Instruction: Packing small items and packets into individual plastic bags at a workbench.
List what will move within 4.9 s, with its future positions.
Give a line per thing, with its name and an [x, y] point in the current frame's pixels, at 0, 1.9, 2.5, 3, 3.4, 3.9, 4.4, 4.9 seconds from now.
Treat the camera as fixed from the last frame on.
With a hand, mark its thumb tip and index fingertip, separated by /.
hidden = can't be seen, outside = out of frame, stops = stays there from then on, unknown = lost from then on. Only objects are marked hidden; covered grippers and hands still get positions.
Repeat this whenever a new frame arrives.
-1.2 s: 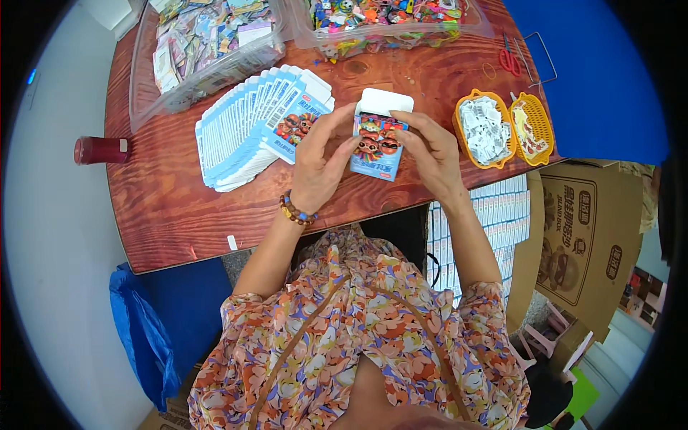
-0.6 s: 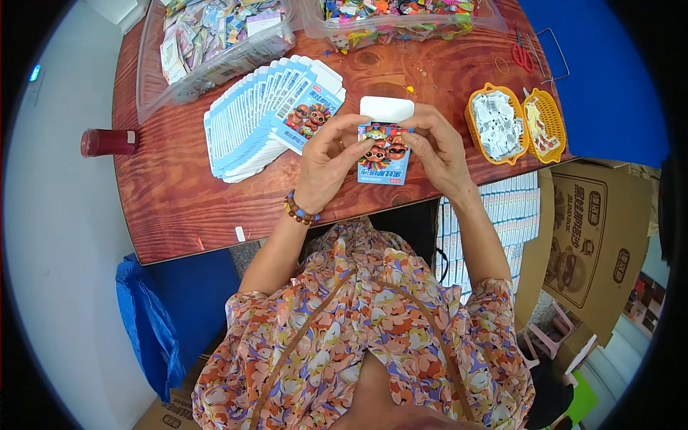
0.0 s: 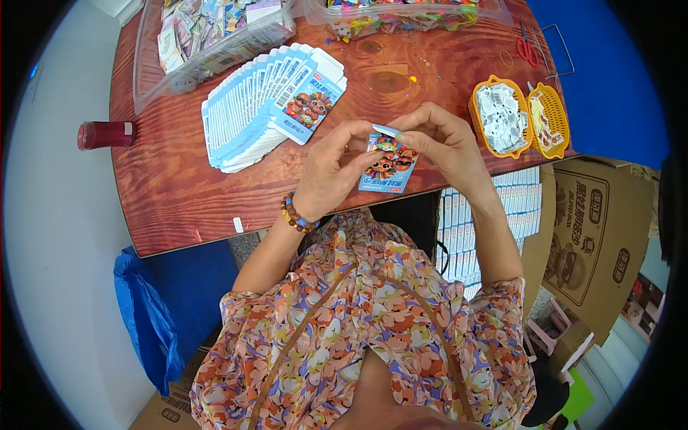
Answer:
blue cartoon blind box: [388, 162] [400, 164] [507, 241] [517, 243] hidden hidden hidden hidden
left hand: [377, 156]/[372, 130] [386, 154]/[392, 131] [436, 213]/[449, 184] [306, 124]/[294, 93] [316, 113]/[286, 74] [309, 110]/[276, 82] [317, 113]/[274, 81] [325, 124]/[282, 83]
right hand: [404, 135]/[396, 130] [420, 155]/[415, 136] [517, 240]/[517, 233] [507, 244]/[509, 244] [536, 236]/[541, 231] [378, 88]/[368, 69] [320, 72]/[328, 64] [326, 76]/[326, 70]

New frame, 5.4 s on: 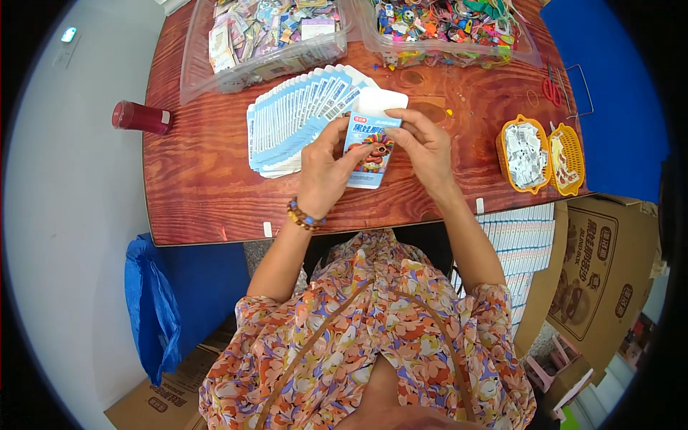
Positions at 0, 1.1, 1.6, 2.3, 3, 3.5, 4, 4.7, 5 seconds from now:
blue cartoon blind box: [369, 148] [387, 178] [391, 180] [396, 186] [313, 142] [287, 140] [292, 130] [355, 114] [371, 111]
white and purple card packet: [317, 29] [317, 29] [317, 29] [317, 29] [317, 29] [322, 34] [312, 21] [384, 92] [379, 103]
left hand: [372, 150]/[354, 122] [385, 182]/[369, 141] [392, 182]/[372, 137] [396, 184]/[392, 146] [355, 156]/[292, 106] [320, 153]/[277, 124] [323, 146]/[281, 118] [370, 139]/[336, 95] [378, 140]/[348, 89]
right hand: [391, 131]/[387, 113] [404, 142]/[393, 136] [407, 153]/[394, 140] [414, 165]/[403, 145] [339, 123]/[328, 124] [335, 40]/[328, 20] [322, 7]/[331, 3] [406, 72]/[409, 71] [403, 82]/[404, 81]

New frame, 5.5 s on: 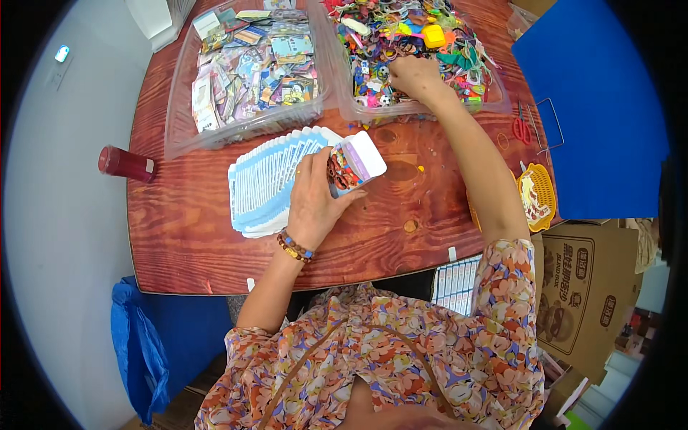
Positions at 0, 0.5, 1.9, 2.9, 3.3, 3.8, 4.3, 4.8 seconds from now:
blue cartoon blind box: [350, 167] [359, 153] [398, 177] [396, 155] [329, 184] [375, 210] [395, 204] [421, 210]
white and purple card packet: [356, 161] [366, 143] hidden hidden hidden hidden hidden hidden
blue cord bracelet: hidden [378, 132] [409, 167] [377, 220] [355, 210] [407, 210] hidden hidden
left hand: [359, 193]/[331, 149] [369, 178]/[344, 134] [399, 203]/[382, 157] [406, 187]/[378, 135] [348, 212]/[311, 171] [372, 232]/[360, 187] [399, 229]/[387, 185] [423, 235]/[412, 187]
right hand: [399, 77]/[399, 74] [375, 135]/[373, 126] [431, 158]/[425, 158] [444, 185]/[444, 177] [361, 221]/[364, 209] [403, 199]/[397, 198] [429, 201]/[421, 189] [492, 184]/[494, 179]

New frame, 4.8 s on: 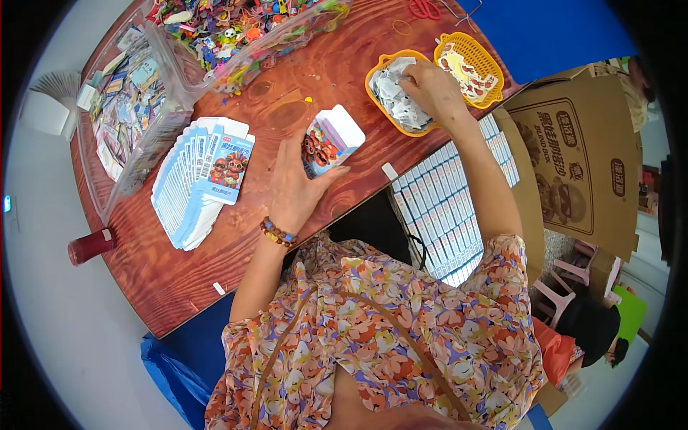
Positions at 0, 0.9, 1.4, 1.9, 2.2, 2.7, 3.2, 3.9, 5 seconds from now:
blue cartoon blind box: [327, 144] [340, 139] [342, 137] [365, 122] [361, 129] [349, 131] [340, 135] [296, 129] [297, 172]
small white sachet: hidden hidden [406, 84] [385, 101] hidden hidden hidden hidden hidden
small yellow sticker: hidden hidden hidden hidden hidden [462, 64] [347, 123] hidden hidden
left hand: [343, 169]/[305, 127] [351, 166]/[315, 121] [353, 165]/[318, 120] [364, 154]/[336, 107] [366, 157]/[340, 109] [359, 161]/[325, 115] [352, 161]/[317, 118] [323, 149]/[275, 122] [289, 180]/[275, 151]
right hand: [408, 78]/[411, 72] [412, 81]/[414, 82] [405, 81]/[408, 79] [403, 105]/[398, 103] [383, 122]/[369, 114] [470, 69]/[474, 68] [363, 118]/[359, 116] [321, 148]/[317, 121] [310, 149]/[296, 130]

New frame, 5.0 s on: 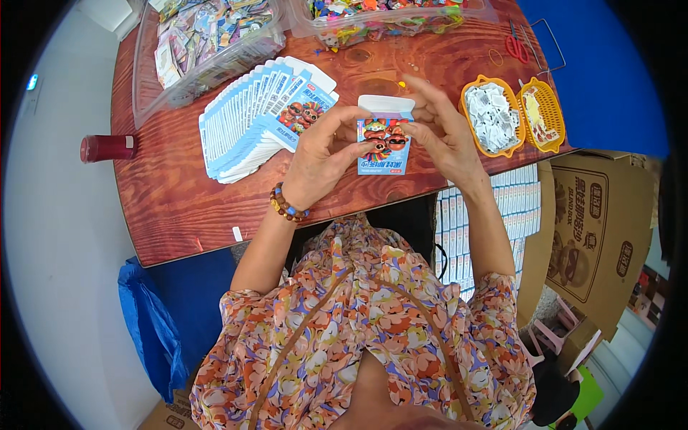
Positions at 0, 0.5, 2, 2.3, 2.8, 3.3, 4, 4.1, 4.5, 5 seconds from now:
blue cartoon blind box: [384, 143] [389, 157] [416, 172] [457, 209] [518, 248] [513, 258] [506, 246] stops
left hand: [371, 148]/[370, 115] [377, 158]/[372, 123] [397, 170]/[406, 143] [430, 205]/[444, 180] [360, 158]/[369, 128] [312, 123]/[311, 96] [369, 124]/[376, 98] [377, 126]/[384, 101] [385, 123]/[393, 100] [392, 122]/[401, 104]
right hand: [406, 127]/[398, 105] [409, 129]/[398, 124] [436, 169]/[432, 158] [473, 217]/[468, 205] [513, 248]/[517, 248] [517, 259]/[518, 259] [503, 256]/[504, 257] stops

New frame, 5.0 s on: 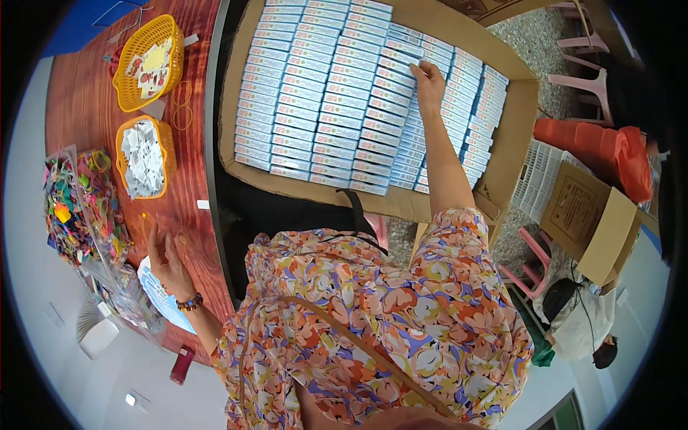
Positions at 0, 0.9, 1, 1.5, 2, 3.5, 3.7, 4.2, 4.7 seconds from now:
blue cartoon blind box: [401, 58] [286, 151] [270, 161] [254, 159] [252, 158] [437, 67] [429, 65] [420, 52] [411, 44]
left hand: [167, 237]/[155, 224] [306, 180]/[272, 120] [298, 188]/[261, 130] [273, 183]/[236, 135] [269, 181]/[234, 135] [289, 192]/[252, 148] [287, 201]/[255, 159] [282, 216]/[251, 181] [281, 236]/[252, 211]
right hand: [413, 67]/[417, 63] [322, 155]/[305, 141] [304, 161]/[285, 141] [275, 153]/[260, 139] [270, 160]/[258, 146] [446, 81]/[445, 71] [442, 78]/[445, 68] [432, 63]/[433, 51] [425, 44]/[423, 42]

